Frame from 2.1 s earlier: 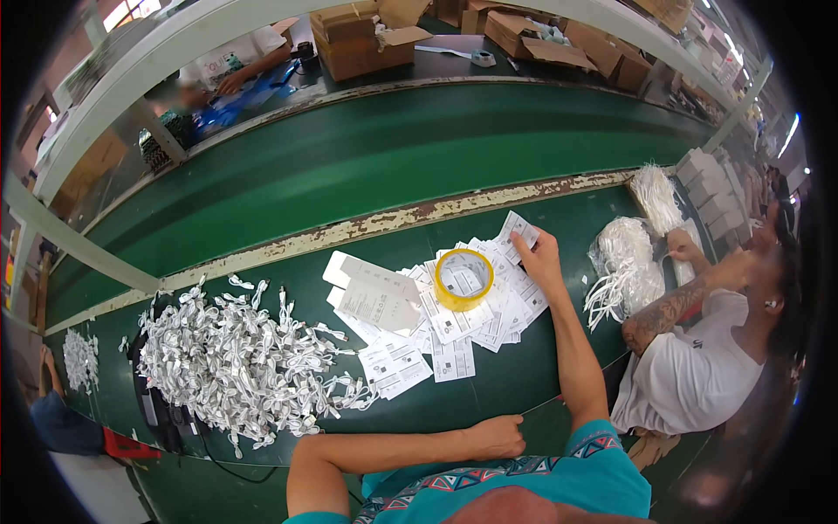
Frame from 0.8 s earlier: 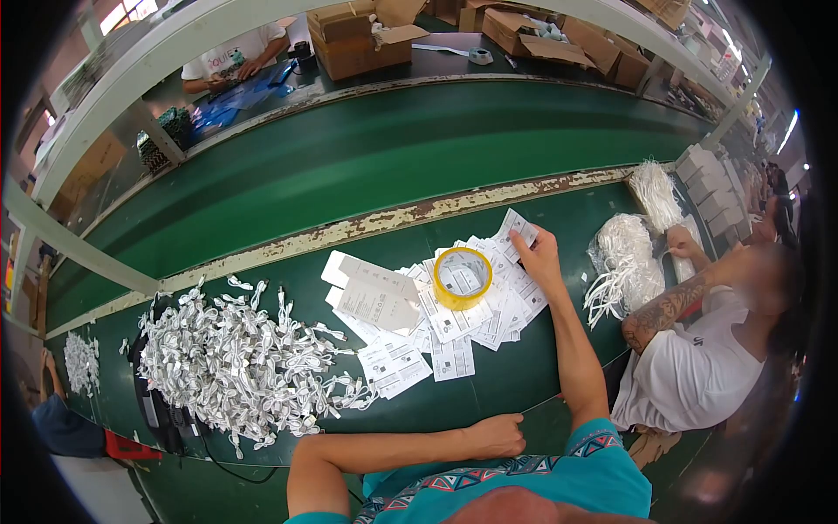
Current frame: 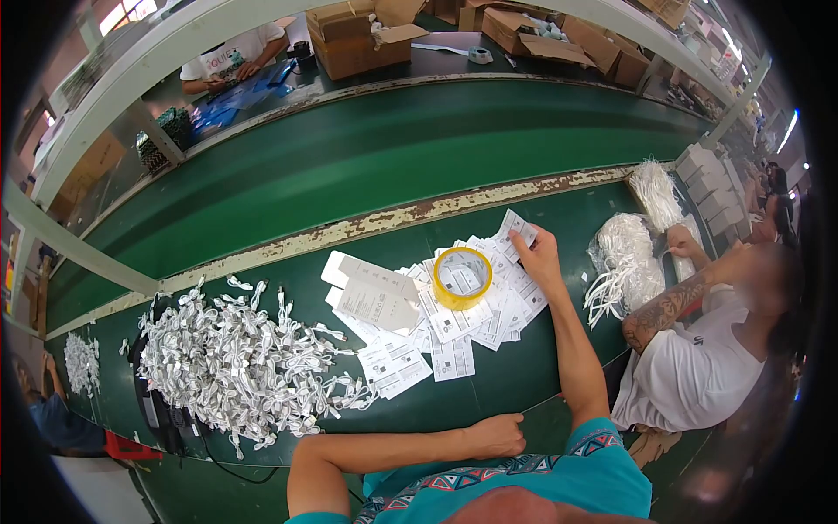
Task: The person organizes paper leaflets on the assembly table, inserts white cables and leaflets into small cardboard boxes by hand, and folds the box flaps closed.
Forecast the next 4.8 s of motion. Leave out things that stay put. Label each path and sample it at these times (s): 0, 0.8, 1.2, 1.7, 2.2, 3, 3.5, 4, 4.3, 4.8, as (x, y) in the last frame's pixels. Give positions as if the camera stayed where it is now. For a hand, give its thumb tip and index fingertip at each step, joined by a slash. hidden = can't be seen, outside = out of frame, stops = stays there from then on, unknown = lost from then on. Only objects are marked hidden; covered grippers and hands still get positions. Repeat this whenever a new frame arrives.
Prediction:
left hand: (505, 448)/(503, 444) (506, 449)/(503, 445) (504, 447)/(503, 442) (504, 447)/(503, 443) (502, 447)/(502, 444) (502, 448)/(501, 444) (566, 403)/(562, 402) (514, 429)/(511, 428) (505, 449)/(501, 445) (508, 449)/(503, 444)

